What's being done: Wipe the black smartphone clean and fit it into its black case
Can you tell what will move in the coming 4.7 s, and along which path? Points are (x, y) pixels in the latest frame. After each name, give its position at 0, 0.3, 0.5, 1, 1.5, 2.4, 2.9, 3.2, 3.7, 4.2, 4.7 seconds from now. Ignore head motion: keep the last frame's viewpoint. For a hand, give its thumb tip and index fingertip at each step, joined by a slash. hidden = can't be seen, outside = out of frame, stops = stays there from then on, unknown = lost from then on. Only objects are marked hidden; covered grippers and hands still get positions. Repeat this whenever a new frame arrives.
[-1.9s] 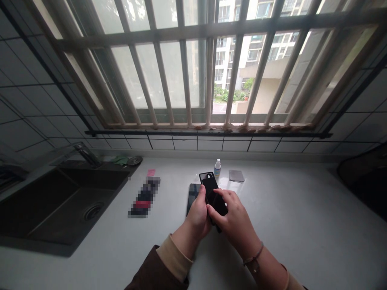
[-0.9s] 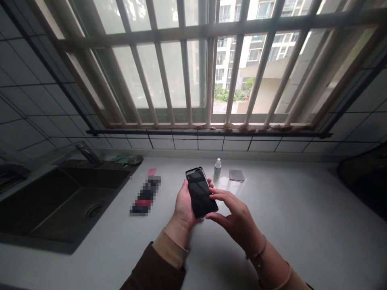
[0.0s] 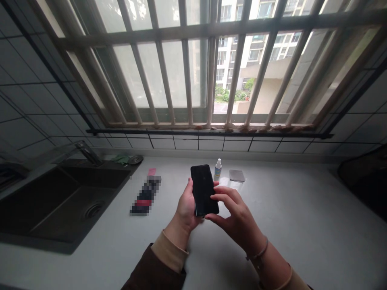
black smartphone: (204, 191) (207, 193) (205, 191) (203, 190) (203, 189) (205, 188) (206, 188) (208, 194) (220, 197) (225, 200) (225, 202)
black phone case: (204, 191) (207, 193) (205, 191) (204, 190) (203, 189) (206, 188) (207, 188) (208, 194) (220, 197) (225, 200) (225, 202)
left hand: (192, 178)/(213, 180) (195, 178)/(216, 182) (194, 178)/(213, 181) (193, 179)/(208, 180) (193, 179)/(206, 178) (192, 179)/(210, 177) (193, 180)/(209, 177) (199, 180)/(205, 184) (208, 185)/(209, 191) (208, 200)/(195, 184) (206, 199)/(193, 181)
right hand: (208, 215)/(212, 197) (223, 197)/(224, 197) (220, 196)/(218, 213) (216, 200)/(213, 221) (216, 198)/(217, 219) (200, 214)/(206, 223) (200, 214)/(207, 224) (223, 194)/(219, 212) (227, 190)/(224, 200) (232, 193)/(230, 202) (234, 196)/(234, 200)

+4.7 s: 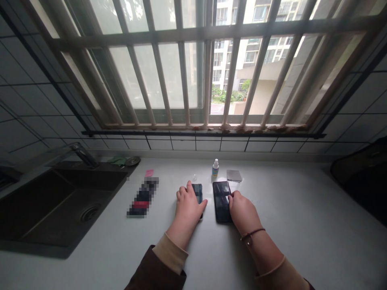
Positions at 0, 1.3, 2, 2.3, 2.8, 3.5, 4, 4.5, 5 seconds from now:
small white spray bottle: (215, 169) (217, 164) (189, 179) (190, 180) (199, 185) (209, 193) (209, 194) (209, 188) (200, 167)
clear bottle cap: (194, 177) (194, 177) (195, 175) (196, 174) (205, 170) (215, 183) (215, 184) (212, 182) (201, 160)
left hand: (204, 200)/(190, 182) (201, 195)/(189, 182) (192, 182)/(189, 176) (195, 183)/(191, 176) (204, 186)/(201, 183) (216, 195)/(214, 192) (218, 195)/(215, 190) (215, 191)/(213, 187) (201, 190)/(201, 196)
right hand: (231, 196)/(232, 200) (215, 160)/(218, 158) (194, 166)/(189, 170) (196, 177)/(191, 173) (204, 169)/(207, 167) (216, 185)/(214, 181) (215, 185)/(215, 181) (210, 184)/(212, 183) (198, 168)/(200, 167)

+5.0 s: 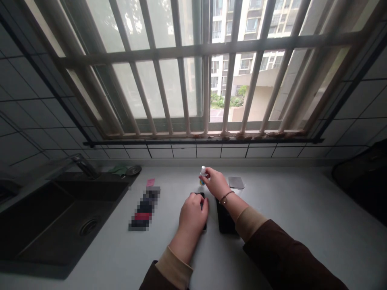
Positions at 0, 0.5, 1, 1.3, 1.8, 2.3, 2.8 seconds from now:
folded gray cloth: (236, 182) (236, 182) (236, 182) (231, 181) (221, 183) stops
left hand: (204, 199)/(205, 206) (205, 201)/(205, 207) (205, 201)/(205, 206) (206, 201)/(205, 207) (206, 202)/(205, 208) (205, 207)/(200, 201) (205, 210)/(200, 201)
right hand: (201, 177)/(202, 176) (198, 180)/(199, 177) (204, 176)/(206, 172) (228, 184)/(232, 186) (223, 184)/(223, 188) (216, 198)/(218, 191) (223, 198)/(228, 190)

